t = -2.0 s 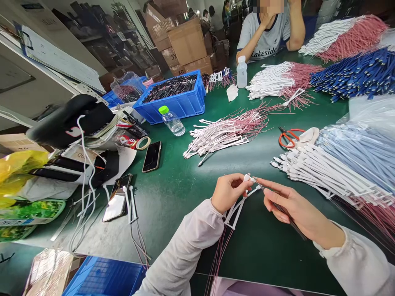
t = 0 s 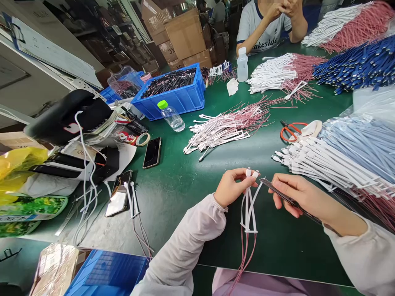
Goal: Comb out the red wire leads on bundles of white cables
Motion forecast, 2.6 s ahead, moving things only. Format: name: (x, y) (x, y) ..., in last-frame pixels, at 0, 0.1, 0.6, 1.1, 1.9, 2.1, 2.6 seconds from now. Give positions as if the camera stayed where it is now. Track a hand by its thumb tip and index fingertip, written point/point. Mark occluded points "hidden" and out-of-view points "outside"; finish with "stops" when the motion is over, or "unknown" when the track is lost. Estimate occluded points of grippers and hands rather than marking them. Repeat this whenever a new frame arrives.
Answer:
metal utility knife: (289, 200) (287, 196) (281, 192) (283, 191) (286, 174) (286, 174) (287, 170)
small white cable bundle with red leads: (249, 219) (249, 219) (250, 218) (269, 210) (247, 203) stops
left hand: (258, 178)/(259, 177) (257, 177)/(259, 175) (258, 177)/(260, 175) (253, 171)/(255, 164) (259, 186)/(261, 188) (259, 186)/(261, 187) (254, 176)/(255, 179)
right hand: (270, 181)/(275, 194) (271, 179)/(276, 192) (268, 179)/(273, 191) (262, 178)/(266, 186) (263, 178)/(269, 184) (263, 177)/(270, 184) (266, 169)/(267, 171)

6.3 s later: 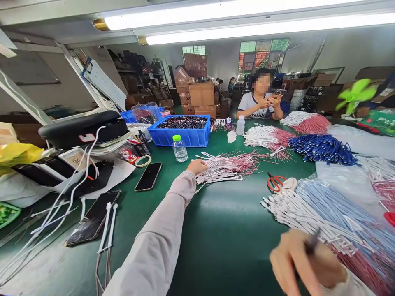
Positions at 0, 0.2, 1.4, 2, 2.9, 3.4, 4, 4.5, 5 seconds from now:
metal utility knife: (310, 245) (269, 231) (262, 236) (266, 235) (267, 235) (266, 230) (268, 227) (274, 224) (267, 230)
small white cable bundle with red leads: hidden hidden (224, 144) (248, 229) (250, 232) (250, 228) (250, 223) (252, 220) (250, 226)
left hand: (208, 168)/(205, 167) (203, 158)/(202, 159) (226, 138)/(223, 140) (249, 209)/(245, 210) (247, 215)/(246, 211) (248, 217)/(247, 209) (244, 212)/(245, 205) (245, 211)/(245, 205) (249, 214)/(246, 210)
right hand: (284, 254)/(278, 266) (258, 218)/(252, 213) (250, 218)/(242, 215) (248, 215)/(252, 221) (250, 215)/(255, 222) (249, 219)/(252, 220) (252, 211)/(255, 217) (257, 211)/(258, 210) (250, 219)/(256, 216)

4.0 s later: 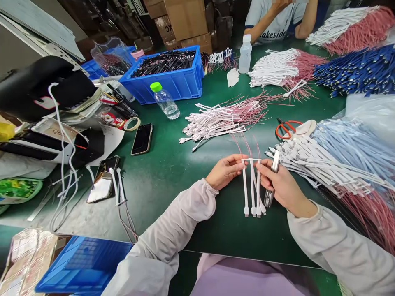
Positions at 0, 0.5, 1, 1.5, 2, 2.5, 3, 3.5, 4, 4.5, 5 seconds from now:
metal utility knife: (272, 178) (280, 175) (271, 180) (267, 191) (268, 187) (269, 189) (270, 188) (264, 198) (269, 186) (264, 189) (268, 188)
small white cable bundle with red leads: (252, 175) (255, 172) (252, 178) (251, 180) (248, 180) (250, 180) (251, 183) (244, 197) (249, 177) (245, 160) (241, 174)
left hand: (246, 165)/(247, 158) (247, 165)/(247, 159) (252, 168)/(248, 164) (247, 164)/(248, 163) (243, 166)/(244, 167) (245, 166)/(245, 162) (244, 161)/(247, 165) (223, 141)/(229, 148) (194, 131)/(200, 130) (240, 152)/(247, 152) (250, 167)/(252, 166)
right hand: (256, 164)/(258, 169) (261, 163)/(263, 162) (252, 171)/(259, 168) (248, 170)/(251, 175) (246, 174)/(250, 181) (247, 171)/(251, 178) (249, 172)/(256, 178) (240, 186)/(252, 192) (250, 171)/(259, 177) (249, 170)/(248, 170) (245, 179)/(248, 185)

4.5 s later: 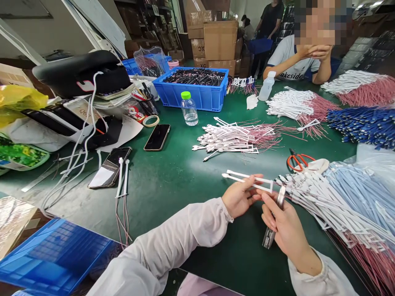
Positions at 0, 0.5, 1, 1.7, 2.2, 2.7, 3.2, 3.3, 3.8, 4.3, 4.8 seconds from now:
metal utility knife: (275, 217) (278, 217) (274, 224) (275, 224) (274, 226) (279, 218) (279, 219) (279, 220) (279, 222) (278, 220) (280, 217)
small white cable bundle with red leads: (258, 183) (252, 195) (247, 203) (249, 202) (250, 200) (240, 207) (233, 208) (233, 208) (232, 206) (233, 205) (234, 209)
left hand: (255, 174)/(260, 175) (265, 191)/(263, 190) (251, 172)/(251, 162) (250, 170)/(251, 164) (243, 166)/(246, 167) (251, 173)/(251, 177) (257, 187)/(254, 189) (256, 187)/(253, 189) (255, 186)/(253, 189) (256, 185)/(254, 188) (255, 183)/(255, 190)
right hand: (262, 193)/(259, 194) (255, 202)/(256, 209) (249, 207)/(252, 221) (250, 205)/(253, 218) (252, 201)/(254, 215) (267, 191)/(259, 192) (267, 196)/(257, 184) (266, 196)/(256, 185) (263, 196)/(256, 184) (264, 193)/(255, 184) (267, 193)/(256, 183)

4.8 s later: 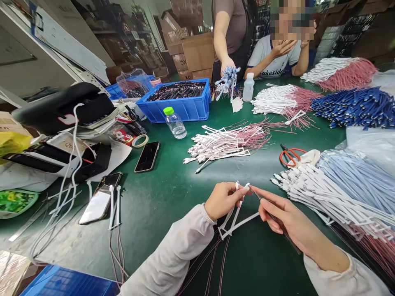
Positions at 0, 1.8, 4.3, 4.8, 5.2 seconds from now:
loose pile of white cables with red leads: (227, 142) (233, 152) (231, 171) stops
left hand: (247, 189)/(250, 196) (235, 137)/(229, 141) unknown
right hand: (260, 199)/(250, 189) (254, 124)/(252, 123) unknown

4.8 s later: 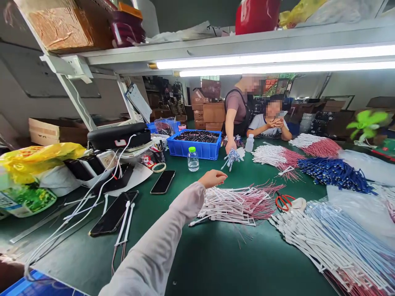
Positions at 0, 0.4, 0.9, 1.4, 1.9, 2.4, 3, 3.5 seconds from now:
metal utility knife: hidden hidden (278, 250) (277, 249) (275, 256) (282, 244) (282, 245) (271, 243)
small white cable bundle with red leads: hidden hidden hidden hidden (243, 193) (254, 218) (261, 234) (258, 237)
left hand: (226, 179)/(227, 179) (230, 198)/(230, 192) (217, 196)/(223, 194) (229, 180)/(227, 182) (238, 198)/(238, 200) (256, 202)/(249, 208) (257, 221)/(252, 217) (264, 228)/(254, 219)

